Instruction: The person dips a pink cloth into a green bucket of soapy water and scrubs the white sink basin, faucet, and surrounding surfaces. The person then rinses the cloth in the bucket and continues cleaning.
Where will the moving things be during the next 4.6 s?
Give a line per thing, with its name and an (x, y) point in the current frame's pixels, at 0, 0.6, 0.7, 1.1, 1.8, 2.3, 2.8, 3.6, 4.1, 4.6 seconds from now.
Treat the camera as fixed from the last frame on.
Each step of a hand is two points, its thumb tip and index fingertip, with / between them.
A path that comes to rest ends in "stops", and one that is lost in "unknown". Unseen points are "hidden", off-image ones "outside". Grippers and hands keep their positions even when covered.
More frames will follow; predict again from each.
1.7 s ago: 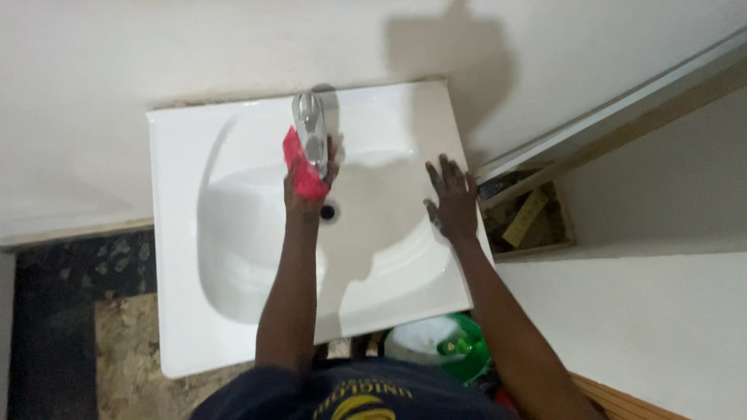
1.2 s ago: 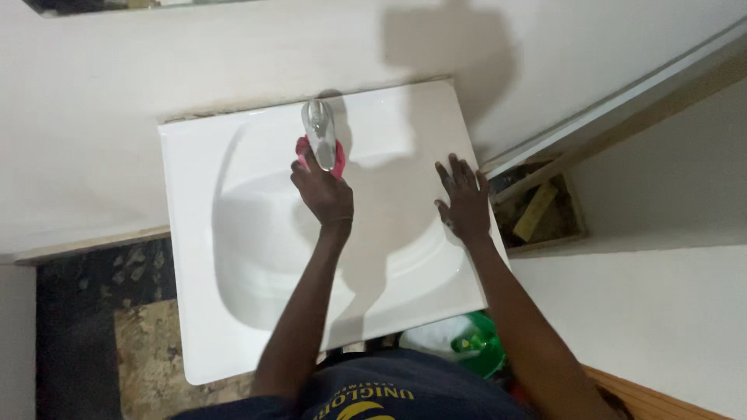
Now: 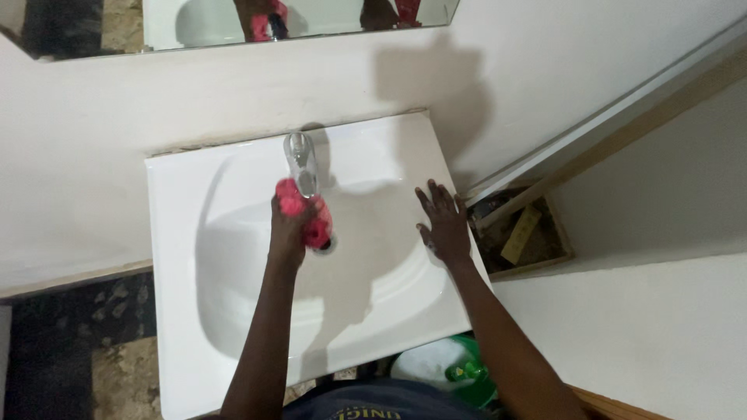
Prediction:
pink cloth: (306, 212) (309, 203) (311, 189) (304, 200) (297, 198) (297, 188) (306, 213) (291, 237) (308, 140) (309, 150)
left hand: (315, 205)/(294, 190) (314, 186)/(309, 173) (306, 167)/(299, 161) (307, 187)/(308, 174) (295, 180)/(300, 169) (298, 162)/(295, 159) (303, 206)/(308, 190) (298, 220)/(297, 214) (314, 139)/(298, 121) (313, 167)/(306, 132)

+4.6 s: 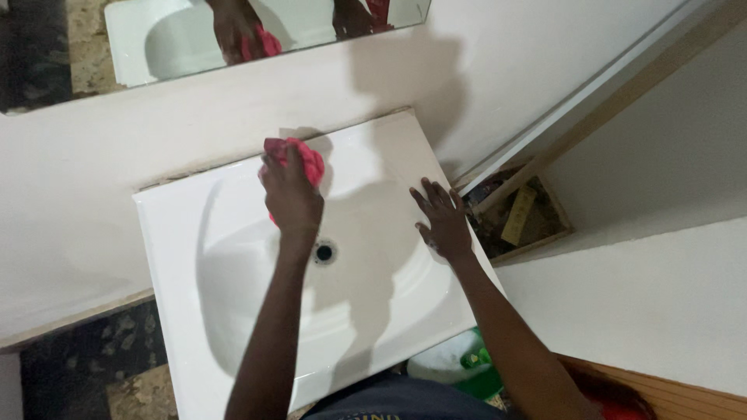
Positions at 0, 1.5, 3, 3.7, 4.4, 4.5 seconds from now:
pink cloth: (299, 165) (279, 165) (284, 196) (279, 192) (290, 157) (292, 162)
left hand: (305, 181)/(294, 148) (280, 152)/(289, 149) (282, 184)/(272, 172) (278, 184)/(268, 171) (268, 136)/(279, 148) (269, 153)/(278, 152)
right hand: (417, 226)/(413, 188) (417, 229)/(414, 191) (507, 24)/outside (424, 225)/(450, 184) (424, 230)/(452, 191) (422, 230)/(450, 191)

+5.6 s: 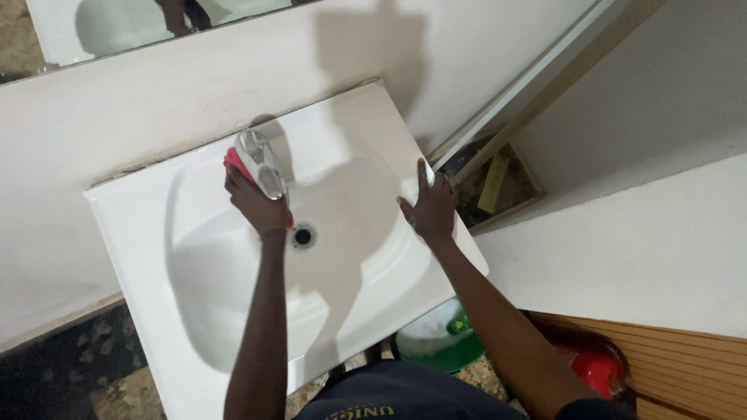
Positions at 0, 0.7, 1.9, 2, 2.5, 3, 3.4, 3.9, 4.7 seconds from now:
pink cloth: (243, 170) (283, 201) (309, 132) (342, 132) (311, 135) (346, 121) (378, 116) (352, 117) (430, 172)
left hand: (272, 172)/(227, 157) (313, 199)/(314, 203) (319, 124)/(306, 112) (339, 136)/(330, 117) (333, 141)/(317, 119) (351, 121)/(329, 96) (384, 128)/(387, 99) (363, 112)/(357, 91) (431, 178)/(438, 155)
right hand: (399, 201)/(423, 159) (397, 201)/(423, 161) (399, 201)/(425, 157) (399, 200)/(425, 157) (396, 199)/(422, 156) (397, 197)/(423, 154) (399, 194)/(427, 151) (399, 196)/(428, 151) (438, 182)/(452, 167)

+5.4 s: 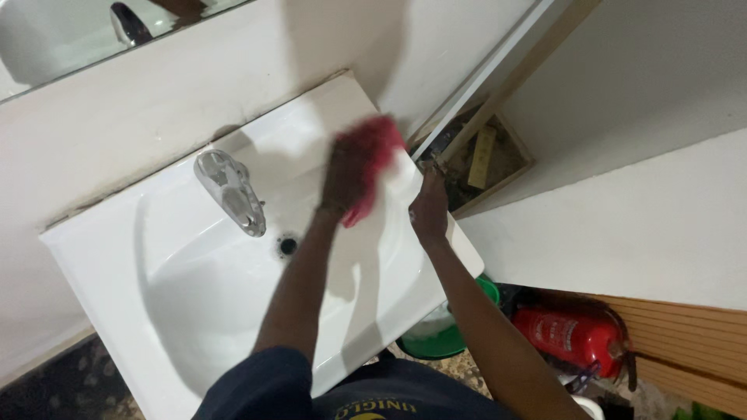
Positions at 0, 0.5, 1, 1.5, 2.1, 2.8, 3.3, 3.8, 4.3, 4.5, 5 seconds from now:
pink cloth: (369, 157) (301, 146) (348, 163) (232, 266) (371, 256) (341, 207) (226, 268) (321, 255) (348, 263) (244, 280) (214, 224)
left hand: (379, 160)/(385, 141) (319, 149)/(286, 130) (337, 174)/(336, 154) (250, 286)/(232, 262) (371, 273)/(370, 238) (346, 229)/(337, 203) (228, 297)/(212, 272) (267, 269)/(288, 238) (355, 290)/(354, 261) (258, 300)/(254, 276) (223, 216)/(235, 204)

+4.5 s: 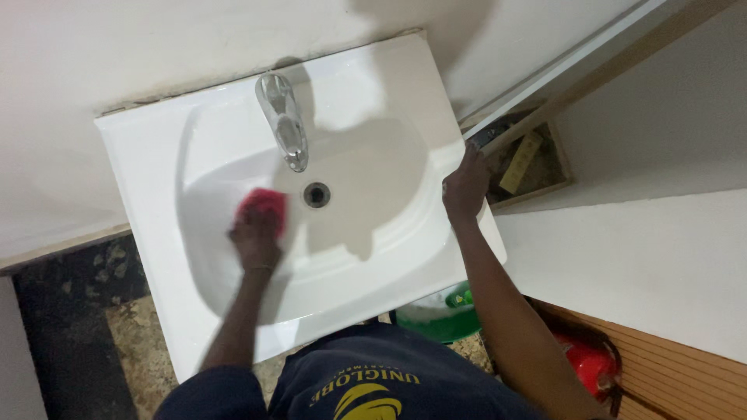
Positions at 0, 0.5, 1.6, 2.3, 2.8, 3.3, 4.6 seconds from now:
pink cloth: (264, 212) (256, 147) (275, 191) (219, 194) (375, 236) (400, 217) (245, 187)
left hand: (273, 236)/(274, 211) (267, 140)/(280, 133) (273, 192)/(270, 181) (237, 225)/(222, 213) (369, 231)/(378, 214) (415, 241)/(404, 212) (263, 175)/(241, 173)

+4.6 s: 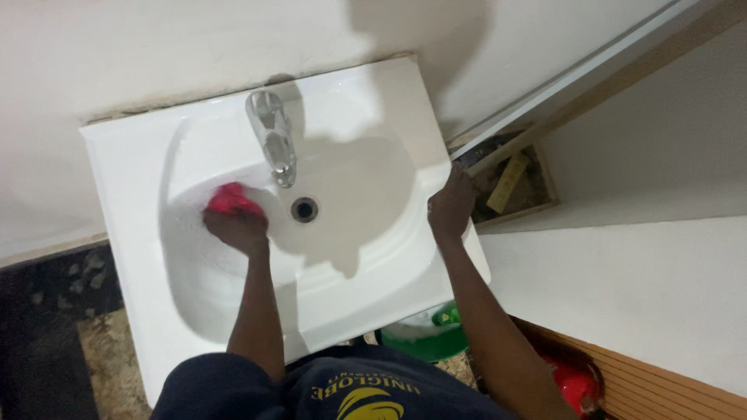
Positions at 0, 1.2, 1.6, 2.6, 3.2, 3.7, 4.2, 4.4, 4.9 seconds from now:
pink cloth: (233, 203) (412, 176) (405, 95) (497, 242) (368, 299) (419, 320) (230, 293) (332, 290) (278, 270)
left hand: (251, 192)/(229, 189) (424, 195)/(409, 161) (423, 123)/(425, 95) (493, 279)/(507, 243) (373, 316)/(377, 281) (423, 325)/(427, 301) (280, 305)/(246, 275) (372, 296)/(361, 284) (303, 270)/(295, 255)
right hand: (439, 193)/(457, 165) (444, 184)/(454, 163) (451, 181)/(463, 159) (553, 241)/(554, 233) (508, 227)/(516, 217) (463, 233)/(473, 201) (455, 245)/(483, 206) (454, 243)/(477, 205) (462, 239)/(480, 202)

